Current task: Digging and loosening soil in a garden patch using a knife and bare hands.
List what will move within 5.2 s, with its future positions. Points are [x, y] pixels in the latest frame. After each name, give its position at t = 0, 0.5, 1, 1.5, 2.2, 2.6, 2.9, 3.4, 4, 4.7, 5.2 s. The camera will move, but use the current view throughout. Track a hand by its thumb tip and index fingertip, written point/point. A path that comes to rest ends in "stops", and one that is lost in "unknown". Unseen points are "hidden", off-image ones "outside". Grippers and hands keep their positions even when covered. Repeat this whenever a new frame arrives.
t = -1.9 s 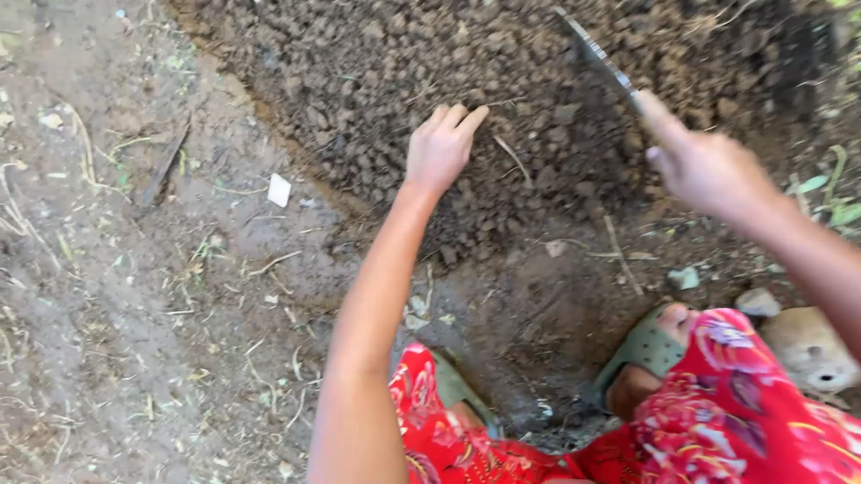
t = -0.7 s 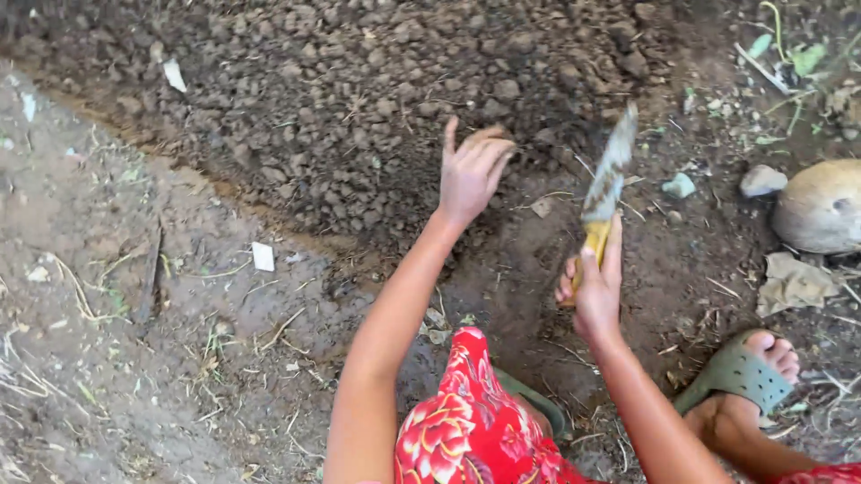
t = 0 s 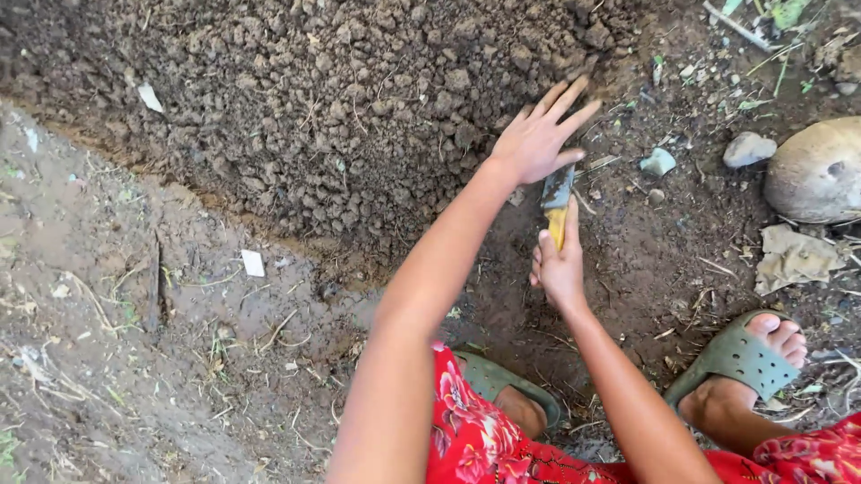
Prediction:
yellow-handled knife: [557, 192] [555, 175] [596, 199] [603, 88] [564, 106] [554, 171] [572, 141] [600, 120] [533, 149] [541, 138] [544, 126]
left hand: [585, 156]/[600, 98] [529, 145]/[548, 94] [533, 135]/[573, 98] [545, 132]/[558, 92] [564, 93]/[568, 43] [529, 127]/[547, 104] [500, 68]/[508, 58] [490, 63]/[477, 30] [510, 159]/[523, 108] [464, 55]/[447, 53] [477, 149]/[494, 109]
right hand: [544, 232]/[575, 197] [551, 236]/[571, 191] [580, 244]/[616, 209] [587, 162]/[618, 104] [551, 159]/[581, 106] [542, 218]/[572, 178] [564, 188]/[592, 142] [575, 181]/[618, 142] [537, 200]/[557, 154] [545, 200]/[560, 160] [538, 190]/[565, 148]

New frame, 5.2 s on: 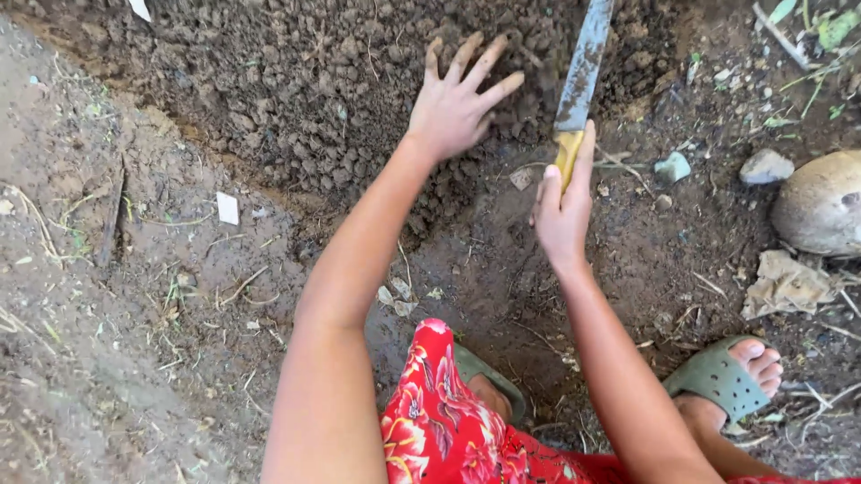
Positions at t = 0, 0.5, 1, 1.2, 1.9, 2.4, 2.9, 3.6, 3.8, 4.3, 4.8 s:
yellow-handled knife: [577, 97] [616, 167] [551, 184] [547, 192] [538, 197] [575, 221] [555, 235] [525, 209] [537, 241] [492, 235] [518, 236]
left hand: [496, 117]/[523, 75] [488, 53]/[478, 34] [486, 177]/[490, 148] [482, 192]/[488, 151] [485, 180]/[483, 134] [467, 201]/[448, 174] [496, 223]/[458, 183] [451, 170]/[435, 151] [439, 162]/[420, 152] [439, 222]/[426, 215] [464, 257]/[434, 207]
right hand: [557, 167]/[595, 125] [653, 223]/[642, 179] [580, 199]/[591, 215] [565, 212]/[572, 205] [569, 237]/[557, 210] [624, 243]/[597, 222] [591, 277]/[567, 243] [581, 237]/[552, 209] [584, 265]/[562, 234] [524, 227]/[523, 234] [549, 255]/[537, 233]

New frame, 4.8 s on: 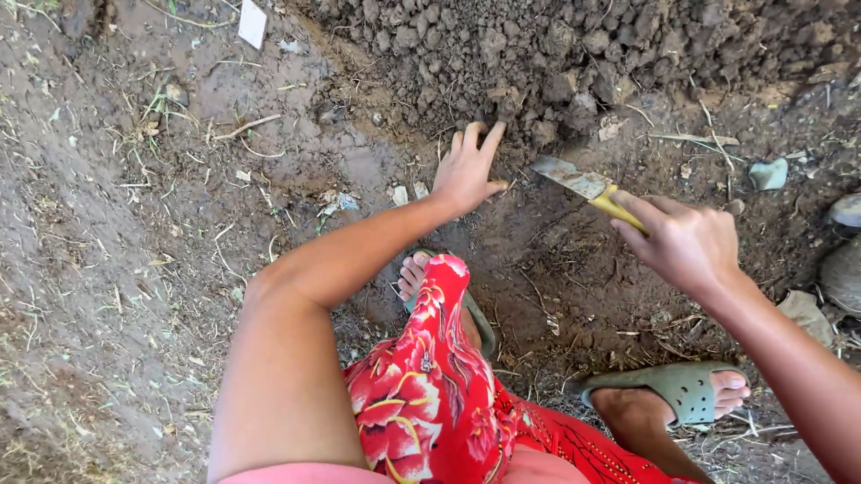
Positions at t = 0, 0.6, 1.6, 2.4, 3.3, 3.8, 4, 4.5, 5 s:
yellow-handled knife: [589, 188] [593, 192] [538, 199] [523, 210] [501, 177] [556, 174] [547, 151] [618, 137] [691, 99]
left hand: [508, 189]/[500, 122] [506, 179]/[511, 111] [501, 127]/[517, 92] [457, 69]/[469, 55] [474, 98]/[454, 67] [463, 67]/[450, 69] [484, 68]/[444, 72] [542, 20]/outside [581, 52]/outside
right hand: [615, 221]/[612, 193] [625, 230]/[618, 198] [564, 242]/[563, 206] [557, 241]/[547, 215] [527, 216]/[525, 185] [586, 216]/[580, 180] [573, 198]/[571, 168] [651, 211]/[652, 149] [712, 189]/[724, 128]

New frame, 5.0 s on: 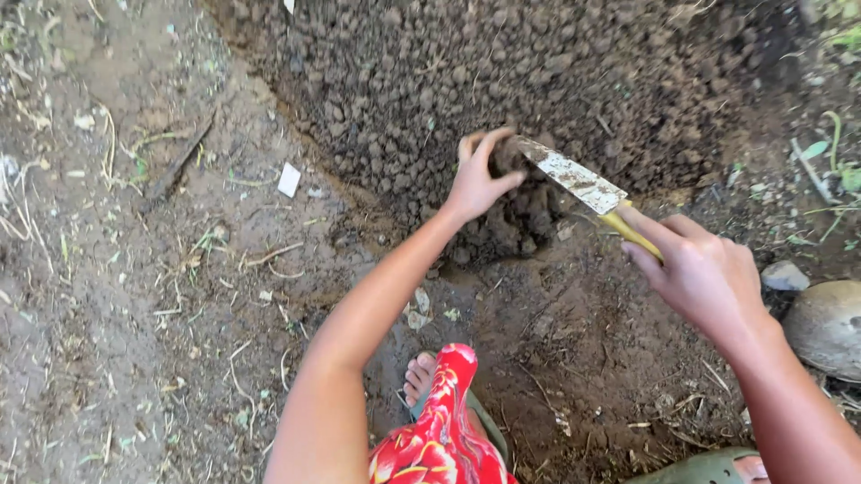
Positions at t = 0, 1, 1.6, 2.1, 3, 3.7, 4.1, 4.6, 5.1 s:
yellow-handled knife: [595, 192] [582, 175] [620, 166] [637, 156] [611, 157] [592, 153] [601, 161] [653, 136] [639, 142]
left hand: [523, 175]/[512, 134] [492, 207]/[518, 190] [562, 176]/[560, 137] [513, 193]/[536, 188] [488, 157]/[517, 146] [513, 235]/[521, 187] [507, 185]/[495, 179] [567, 226]/[594, 195] [496, 215]/[527, 213]
right hand: [629, 249]/[622, 208] [612, 227]/[608, 192] [648, 217]/[648, 180] [660, 212]/[666, 174] [628, 206]/[635, 169] [612, 205]/[614, 167] [622, 209]/[629, 171] [677, 185]/[680, 138] [667, 188]/[670, 144]

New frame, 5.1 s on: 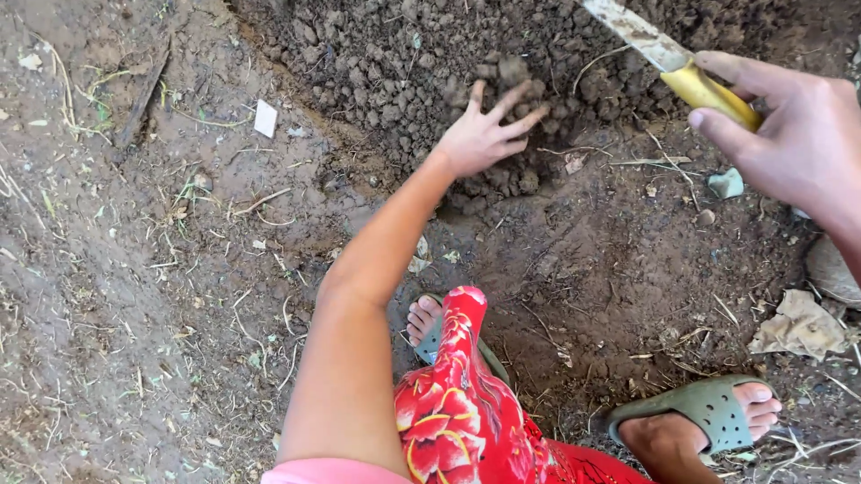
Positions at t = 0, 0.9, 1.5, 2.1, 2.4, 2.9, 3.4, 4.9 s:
yellow-handled knife: [665, 54] [615, 119] [634, 150] [670, 145] [675, 148] [699, 142] [738, 164] [566, 227]
left hand: [494, 149]/[528, 145] [508, 43]/[502, 37] [488, 167]/[490, 135] outside [517, 64]/[535, 27] [556, 15]/[539, 16] [585, 105]/[638, 79] [509, 244]/[521, 190]
right hand: [694, 113]/[704, 55] [661, 175]/[657, 132] [673, 200]/[667, 176] [710, 206]/[714, 216] [714, 204]/[711, 166] [737, 207]/[735, 160] [773, 218]/[772, 179] [586, 256]/[577, 232]

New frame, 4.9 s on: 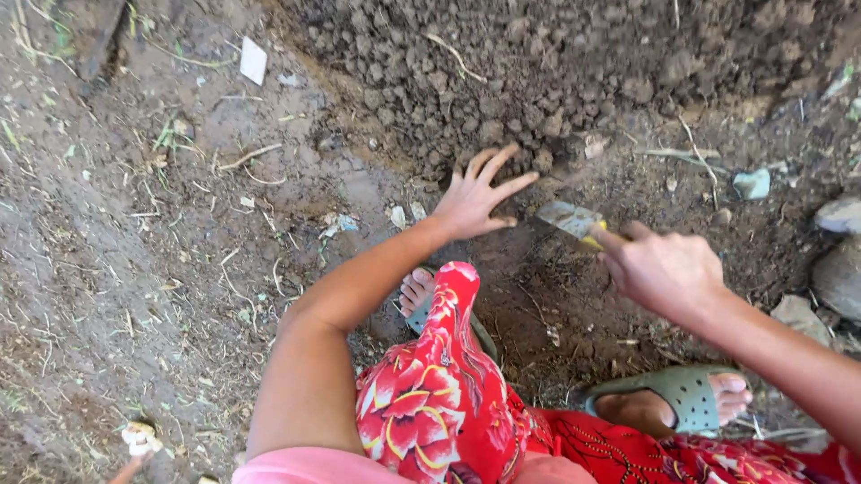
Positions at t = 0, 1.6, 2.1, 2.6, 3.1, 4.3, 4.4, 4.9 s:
yellow-handled knife: [581, 225] [653, 162] [679, 164] [673, 165] [716, 179] [653, 209] [654, 210] [743, 211]
right hand: [599, 259]/[592, 230] [701, 221]/[684, 171] [721, 232]/[714, 174] [715, 233]/[708, 176] [757, 246]/[746, 190] [685, 255]/[670, 221] [687, 255]/[671, 222] [784, 267]/[768, 223]

